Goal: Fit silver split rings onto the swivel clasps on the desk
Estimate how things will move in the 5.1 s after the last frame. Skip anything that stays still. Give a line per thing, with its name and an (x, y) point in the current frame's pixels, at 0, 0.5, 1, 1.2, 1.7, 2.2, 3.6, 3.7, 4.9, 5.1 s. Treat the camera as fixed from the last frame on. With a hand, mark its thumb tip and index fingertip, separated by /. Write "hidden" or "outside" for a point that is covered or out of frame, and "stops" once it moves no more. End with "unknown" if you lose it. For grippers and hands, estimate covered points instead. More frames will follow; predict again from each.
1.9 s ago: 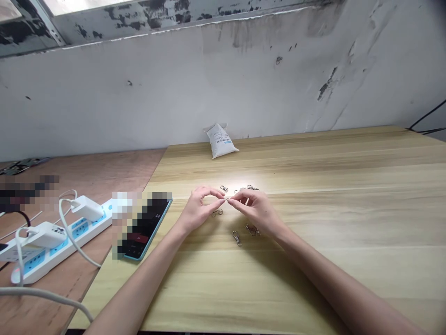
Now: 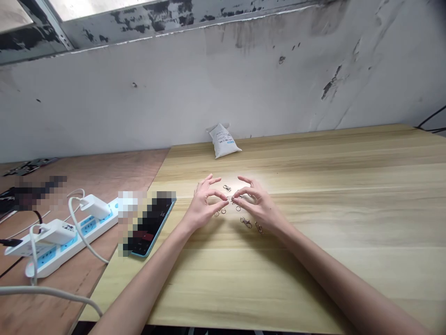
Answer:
silver swivel clasp: (233, 200) (235, 196) (231, 198) (232, 197) (232, 196) (231, 200) (245, 195) (245, 195) hidden hidden
silver swivel clasp: (246, 222) (246, 222) hidden hidden hidden hidden (243, 222) (243, 221) (233, 203) (233, 202)
silver split ring: (229, 201) (232, 201) (230, 198) (231, 198) (231, 197) (229, 200) (241, 197) (241, 197) hidden hidden
silver split ring: (224, 211) (224, 211) (224, 211) (224, 211) (224, 211) (224, 211) (226, 208) (227, 209) (231, 204) (231, 203)
left hand: (228, 202)/(227, 202) (231, 203)/(230, 204) (230, 199)/(230, 199) (232, 199)/(233, 199) (232, 197)/(231, 197) (228, 200)/(227, 199) (226, 210)/(226, 211) (226, 209)/(227, 210) (227, 204)/(235, 204) (229, 204)/(236, 201)
right hand: (234, 199)/(233, 200) (238, 192)/(236, 193) (234, 198)/(228, 195) (234, 197)/(227, 195) (232, 200)/(225, 200) (231, 201)/(226, 202) (254, 224)/(253, 226) (253, 222)/(253, 225) (232, 203)/(232, 207) (232, 201)/(231, 206)

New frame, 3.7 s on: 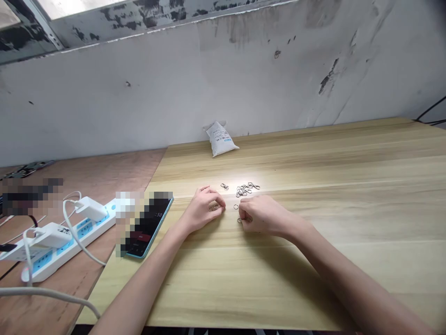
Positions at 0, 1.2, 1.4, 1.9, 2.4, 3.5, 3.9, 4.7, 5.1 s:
silver swivel clasp: (240, 220) (230, 201) (230, 200) (227, 197) (230, 195) (230, 197) (231, 197) (228, 199) (228, 201)
silver split ring: (224, 207) (227, 202) stops
left hand: (223, 207)/(225, 209) (224, 203)/(232, 203) (225, 203)/(233, 200) (228, 198)/(228, 192) (226, 201)/(223, 202) (228, 203)/(226, 203) (228, 203)/(226, 204) (227, 200)/(225, 199) (227, 200)/(227, 200)
right hand: (251, 220)/(250, 223) (229, 202)/(229, 206) (229, 200)/(228, 204) (230, 198)/(228, 201) (231, 197)/(229, 197) (233, 196)/(230, 197) (233, 196)/(231, 198) (230, 204)/(224, 205) (229, 203)/(225, 205)

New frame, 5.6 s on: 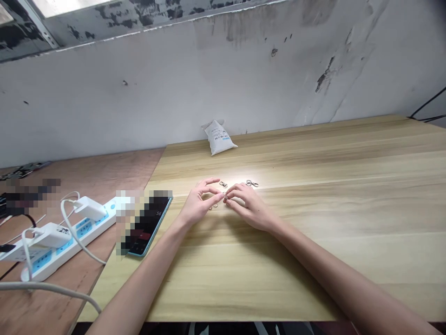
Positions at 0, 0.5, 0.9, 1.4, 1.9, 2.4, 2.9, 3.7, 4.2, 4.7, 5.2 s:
silver swivel clasp: (226, 198) (227, 198) (228, 196) (235, 191) (239, 201) (239, 201) (239, 201) hidden hidden hidden hidden
silver swivel clasp: hidden hidden hidden hidden (259, 211) (254, 210) (250, 208) (231, 199) (230, 201) (230, 200) (230, 204)
silver split ring: (224, 195) (225, 195) (225, 195) (232, 191) (234, 204) (234, 204) (234, 204) hidden hidden hidden hidden
silver split ring: hidden hidden hidden (215, 205) (216, 206) (217, 204) (220, 198) (223, 197) (227, 201) (226, 200) (229, 205)
left hand: (223, 195)/(224, 198) (223, 195)/(222, 198) (221, 195)/(220, 198) (214, 193)/(216, 193) (217, 206)/(218, 205) (218, 201)/(217, 206) (220, 198)/(221, 198) (224, 198)/(222, 199) (227, 203)/(224, 205) (226, 200)/(223, 203) (230, 208)/(228, 208)
right hand: (226, 201)/(224, 205) (229, 198)/(226, 204) (230, 196)/(229, 204) (235, 191)/(233, 196) (249, 200)/(251, 205) (262, 211)/(262, 214) (256, 209)/(259, 212) (233, 201)/(234, 203) (231, 202)/(232, 205) (233, 201)/(233, 204) (232, 204)/(232, 208)

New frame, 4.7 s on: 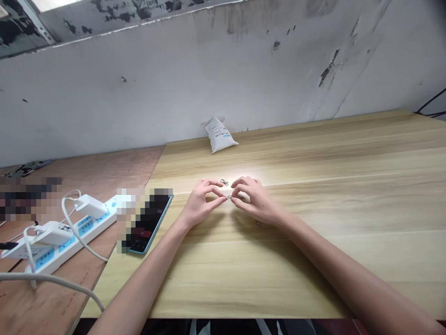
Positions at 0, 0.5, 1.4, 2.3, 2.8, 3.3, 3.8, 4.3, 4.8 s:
silver swivel clasp: (231, 197) (231, 202) (231, 203) (230, 196) (231, 197) (230, 197) (227, 209) (227, 209) (216, 214)
silver split ring: (227, 197) (230, 203) (230, 203) (228, 197) (229, 198) (228, 198) (230, 199) (224, 192) (218, 187)
left hand: (227, 198)/(224, 201) (231, 205)/(229, 206) (229, 202)/(231, 203) (228, 199)/(226, 200) (229, 200)/(227, 202) (229, 201)/(229, 202) (230, 201)/(230, 202) (223, 194)/(222, 195) (217, 188)/(216, 190)
right hand: (234, 198)/(234, 202) (233, 202)/(233, 205) (233, 203)/(233, 207) (233, 195)/(234, 199) (233, 195)/(234, 199) (234, 196)/(231, 198) (235, 198)/(228, 201) (234, 197)/(230, 198) (217, 216)/(223, 215)

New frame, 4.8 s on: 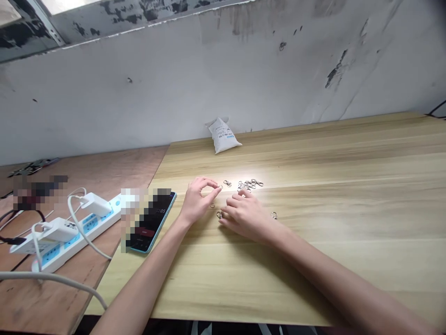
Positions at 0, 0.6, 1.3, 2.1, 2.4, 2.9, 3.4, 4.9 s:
silver swivel clasp: (220, 215) (230, 198) (232, 190) (230, 195) (228, 198) (229, 193) (230, 193) (240, 217)
silver split ring: (222, 188) (223, 190) (232, 196) (228, 195) (228, 194) (227, 193) (227, 193) (239, 221)
left hand: (221, 189)/(220, 190) (223, 191)/(221, 193) (231, 198)/(230, 198) (229, 195)/(227, 197) (229, 195)/(227, 196) (228, 193)/(226, 194) (226, 195)/(223, 198) (214, 205)/(213, 207)
right hand: (220, 217)/(226, 216) (232, 201)/(234, 206) (234, 188)/(230, 194) (229, 197)/(226, 198) (229, 199)/(228, 202) (229, 197)/(226, 198) (232, 193)/(232, 199) (263, 218)/(260, 216)

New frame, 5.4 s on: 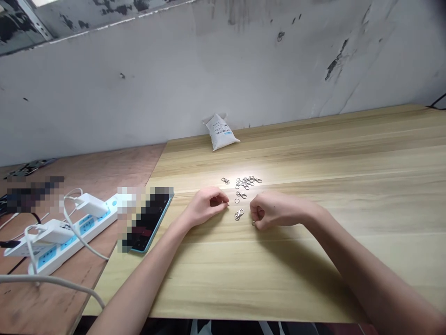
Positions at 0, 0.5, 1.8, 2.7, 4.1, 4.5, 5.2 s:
silver swivel clasp: (254, 223) (233, 202) (230, 199) (231, 203) (230, 199) stops
right hand: (262, 225)/(262, 228) (238, 202)/(236, 206) (231, 202)/(230, 205) (234, 208)/(237, 214) (235, 201)/(236, 207) (234, 201)/(235, 206) (233, 197)/(233, 201)

